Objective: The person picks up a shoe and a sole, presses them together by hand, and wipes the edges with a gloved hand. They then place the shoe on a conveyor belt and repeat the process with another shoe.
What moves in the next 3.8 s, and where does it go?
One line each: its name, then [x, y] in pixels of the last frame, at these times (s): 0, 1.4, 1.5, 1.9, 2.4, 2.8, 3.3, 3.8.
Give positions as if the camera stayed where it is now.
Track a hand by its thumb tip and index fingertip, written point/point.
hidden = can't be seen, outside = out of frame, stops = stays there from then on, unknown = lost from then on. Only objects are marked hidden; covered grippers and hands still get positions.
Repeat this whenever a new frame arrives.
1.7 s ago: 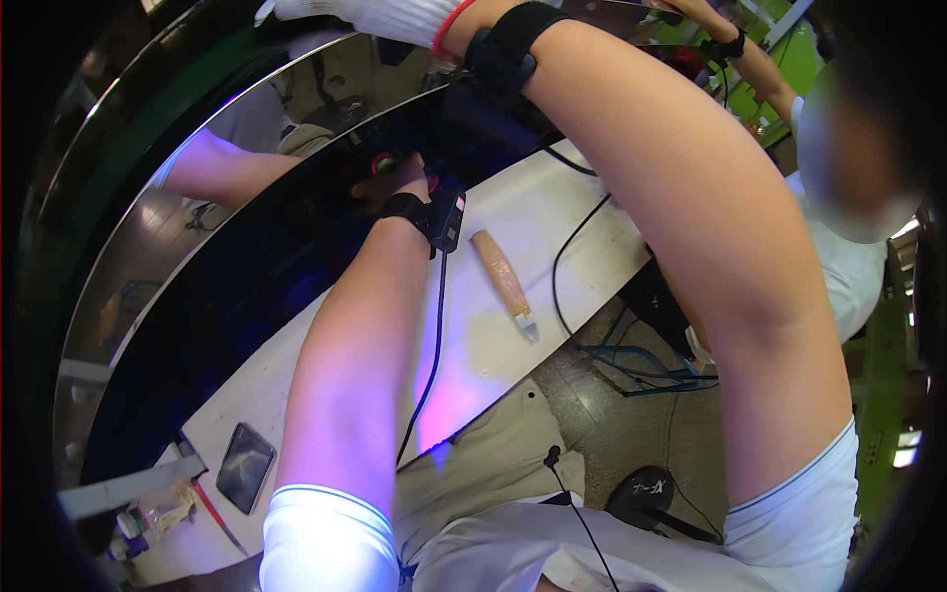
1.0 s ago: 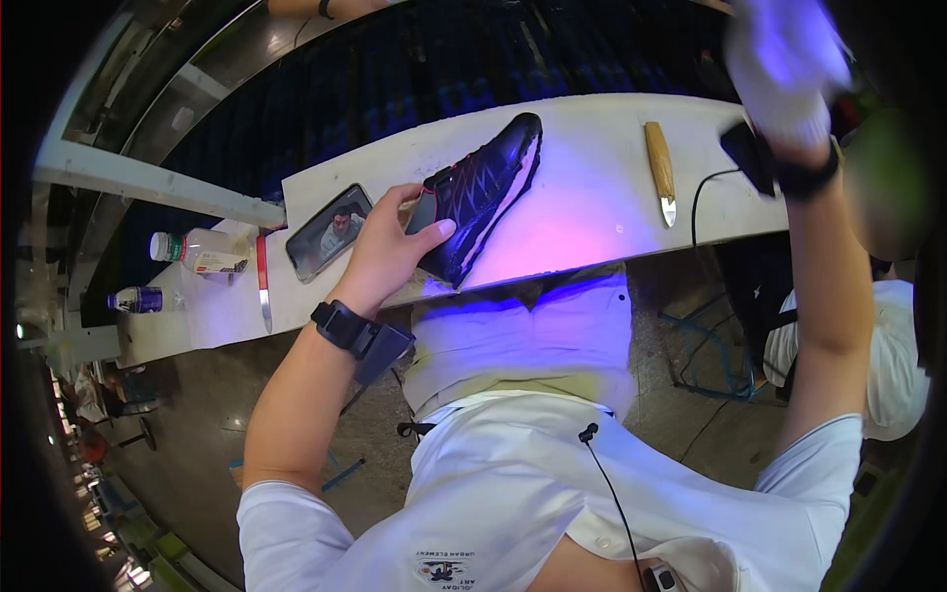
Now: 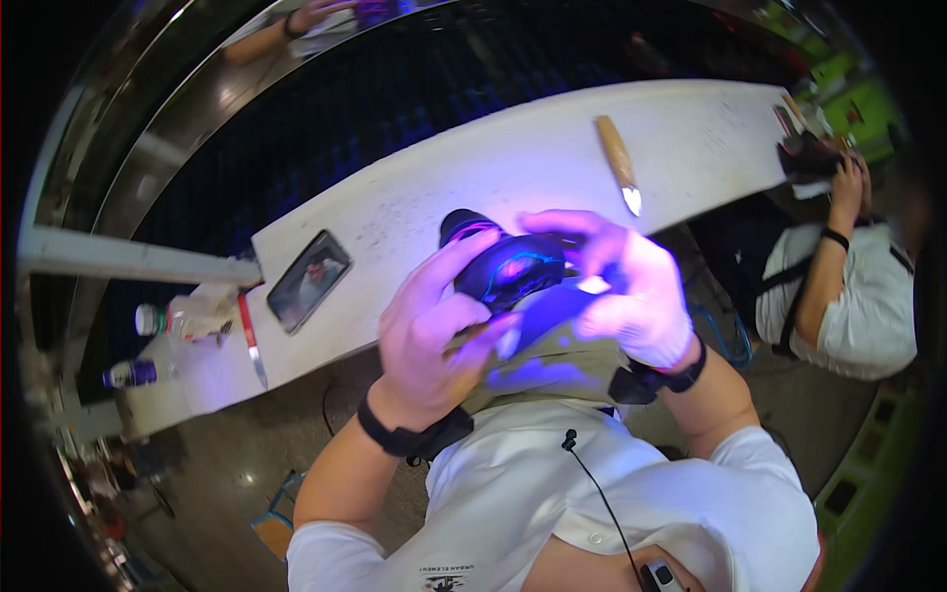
black shoe upper with pink laces: [496, 263] [490, 319] [466, 311] [426, 327] [405, 335] [432, 331] [522, 279] [487, 285]
white and black shoe sole: [550, 311] [514, 382] [476, 374] [432, 390] [425, 372] [459, 394] [526, 329] [487, 340]
left hand: [510, 310]/[482, 299] [471, 414]/[450, 336] [408, 393]/[414, 331] [451, 426]/[398, 349] [408, 396]/[363, 321] [437, 424]/[383, 313] [331, 315]/[276, 309] [337, 313]/[281, 305]
right hand: [577, 340]/[592, 286] [506, 401]/[543, 352] [491, 377]/[523, 334] [475, 361]/[483, 326] [450, 336]/[452, 328] [478, 355]/[493, 314] [618, 320]/[601, 273] [556, 426]/[530, 293]

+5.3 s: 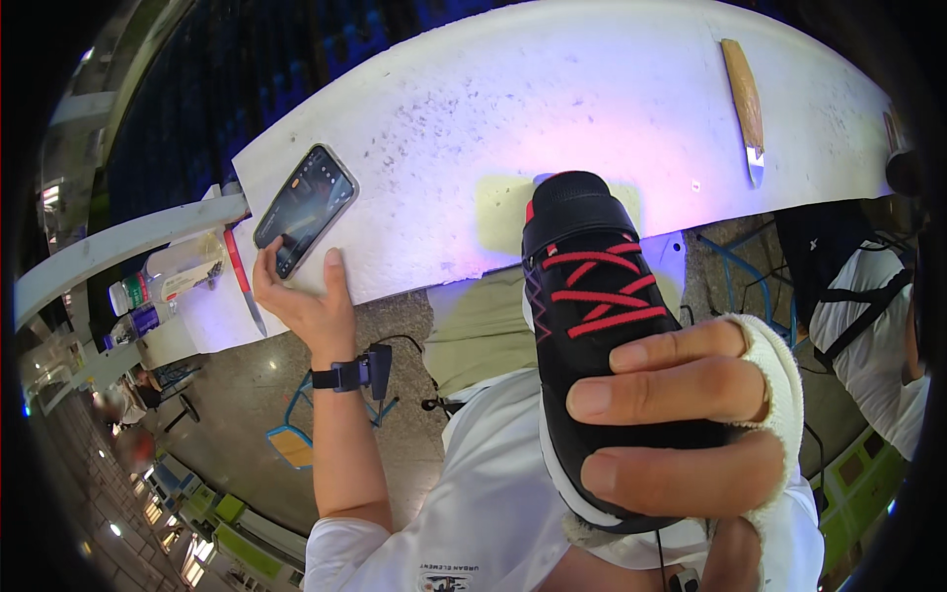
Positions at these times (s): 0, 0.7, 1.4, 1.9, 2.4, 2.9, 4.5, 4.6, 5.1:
black shoe upper with pink laces: [607, 326] [650, 287] [639, 282] [635, 273] [631, 276] [634, 275] [638, 299] [658, 276] [655, 307]
white and black shoe sole: [559, 466] [635, 366] [631, 360] [628, 353] [625, 354] [628, 352] [652, 387] [670, 364] [661, 415]
left hand: [334, 251]/[262, 249] [345, 248]/[270, 246] [346, 246]/[274, 241] [343, 246]/[274, 241] [345, 245]/[272, 242] [346, 246]/[278, 239] [580, 335]/[547, 256] [602, 345]/[588, 265] [659, 410]/[617, 381]
right hand: [659, 518]/[635, 464] [709, 471]/[799, 322] [736, 417]/[831, 317] [753, 413]/[827, 304] [777, 442]/[808, 288] [792, 442]/[792, 283] [705, 464]/[797, 323] [698, 468]/[783, 342] [657, 474]/[720, 383]

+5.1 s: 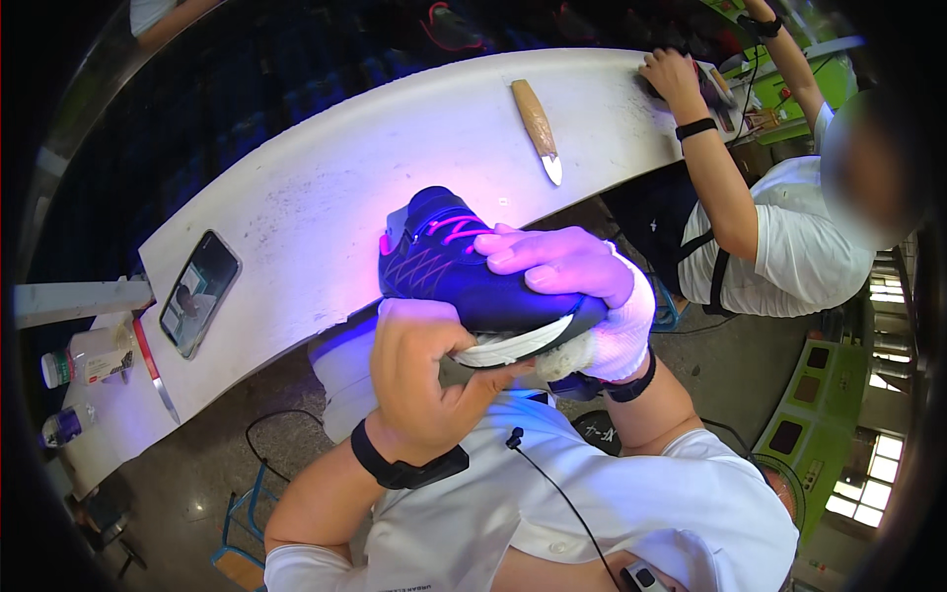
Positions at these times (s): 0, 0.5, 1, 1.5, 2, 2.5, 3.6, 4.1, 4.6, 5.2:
black shoe upper with pink laces: [466, 266] [490, 263] [456, 241] [324, 247] [325, 215] [368, 179] [345, 323] [353, 323] stops
white and black shoe sole: [511, 348] [518, 333] [489, 281] [410, 217] [447, 156] [431, 152] [381, 357] [388, 351] [395, 349] [392, 360]
left hand: [520, 362]/[465, 339] [510, 347]/[459, 314] [452, 296]/[435, 262] [381, 310]/[321, 163] [383, 280]/[326, 181] [409, 228]/[345, 160] [353, 417]/[282, 356] [332, 395]/[263, 357] [343, 400]/[269, 369] [356, 388]/[296, 349]
right hand: [534, 397]/[525, 283] [535, 362]/[560, 288] [518, 302]/[513, 245] [496, 163]/[449, 172] [521, 48]/[445, 49] [389, 92]/[353, 102] [410, 338]/[399, 241] [409, 345]/[407, 251] [421, 335]/[413, 256] [415, 347]/[438, 286]

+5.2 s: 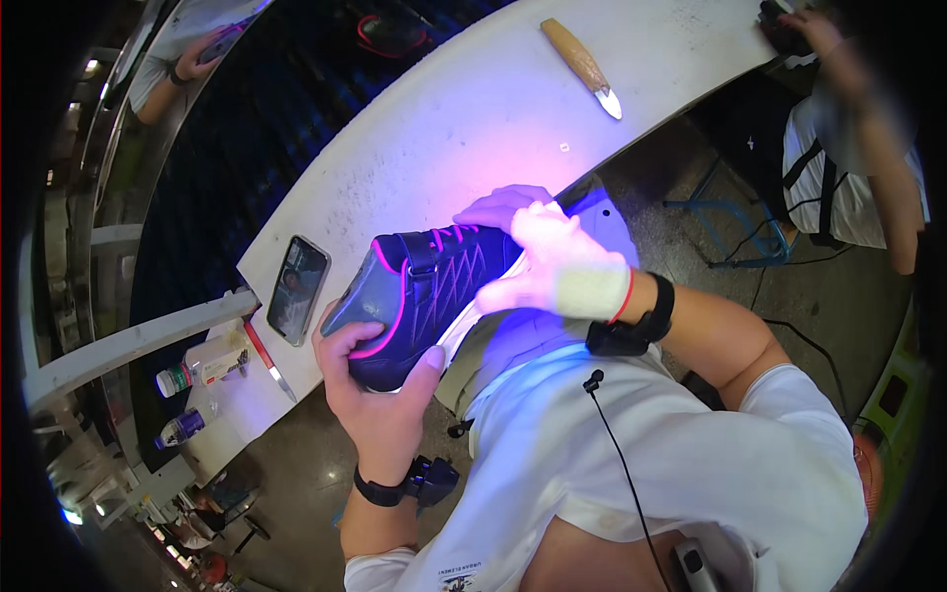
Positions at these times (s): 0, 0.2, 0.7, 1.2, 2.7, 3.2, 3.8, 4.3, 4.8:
white and black shoe sole: [466, 323] [484, 301] hidden hidden hidden hidden hidden hidden hidden
black shoe upper with pink laces: [392, 33] [392, 33] [392, 33] [392, 33] [375, 214] [369, 203] [351, 280] [383, 312] [342, 308]
white and black shoe sole: hidden hidden hidden hidden outside [555, 167] [438, 309] [470, 358] [418, 371]
left hand: [431, 353]/[370, 325] [437, 348]/[376, 306] [395, 359]/[329, 319] [371, 345]/[333, 329] [432, 235]/[375, 191] [427, 195]/[364, 170] [436, 341]/[392, 334] [454, 400]/[394, 384] [320, 424]/[324, 361]
right hand: [491, 308]/[511, 244] [515, 274]/[473, 206] unknown

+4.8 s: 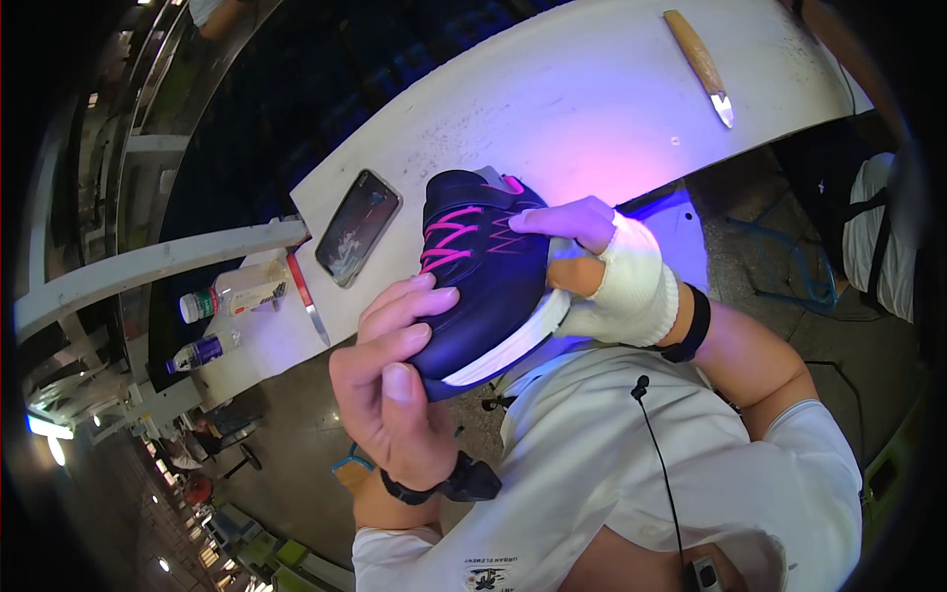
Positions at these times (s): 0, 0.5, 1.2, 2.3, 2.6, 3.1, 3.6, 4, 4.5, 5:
black shoe upper with pink laces: [481, 269] [443, 268] [421, 287] [556, 216] [660, 158] [608, 146] [492, 195] [429, 172] hidden [696, 196]
white and black shoe sole: [506, 348] [471, 367] [483, 336] [638, 299] [675, 226] [637, 207] [628, 137] [527, 97] [664, 85] [611, 311]
left hand: [397, 400]/[406, 320] [479, 388]/[428, 348] [469, 372]/[398, 277] [640, 304]/[586, 278] [610, 248]/[582, 217] [578, 248]/[552, 159] [601, 246]/[530, 101] [530, 208]/[470, 135] [643, 199]/[560, 85] [574, 425]/[579, 172]
right hand: [539, 315]/[552, 278] [523, 274]/[507, 250] [505, 299]/[504, 286] [646, 347]/[654, 244] [747, 231]/[726, 176] [727, 183]/[706, 156] [582, 113]/[542, 77] [468, 14]/[427, 48] [649, 44]/[583, 31] [631, 319]/[623, 171]

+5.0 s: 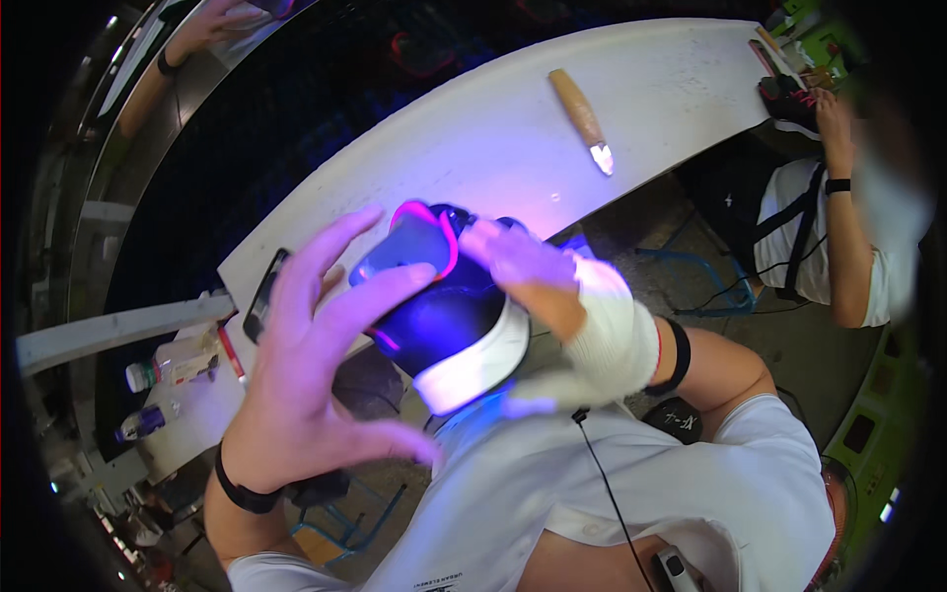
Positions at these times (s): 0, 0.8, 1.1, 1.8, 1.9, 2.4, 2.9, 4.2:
black shoe upper with pink laces: [422, 55] [422, 55] [422, 55] [390, 64] [374, 74] [374, 249] [403, 221] [435, 340]
white and black shoe sole: hidden hidden [132, 60] hidden hidden hidden [567, 187] [480, 392]
left hand: [461, 458]/[431, 259] [438, 380]/[349, 314] [410, 382]/[360, 345] [407, 63]/[365, 88] [396, 74]/[355, 100] [369, 241]/[387, 218] [451, 220]/[413, 207] [479, 431]/[426, 404]
right hand: [509, 366]/[478, 247] [802, 67]/[798, 57] outside [120, 131]/[114, 118] [137, 87]/[126, 82] [137, 94]/[147, 68] [670, 186]/[702, 115] [493, 411]/[521, 350]

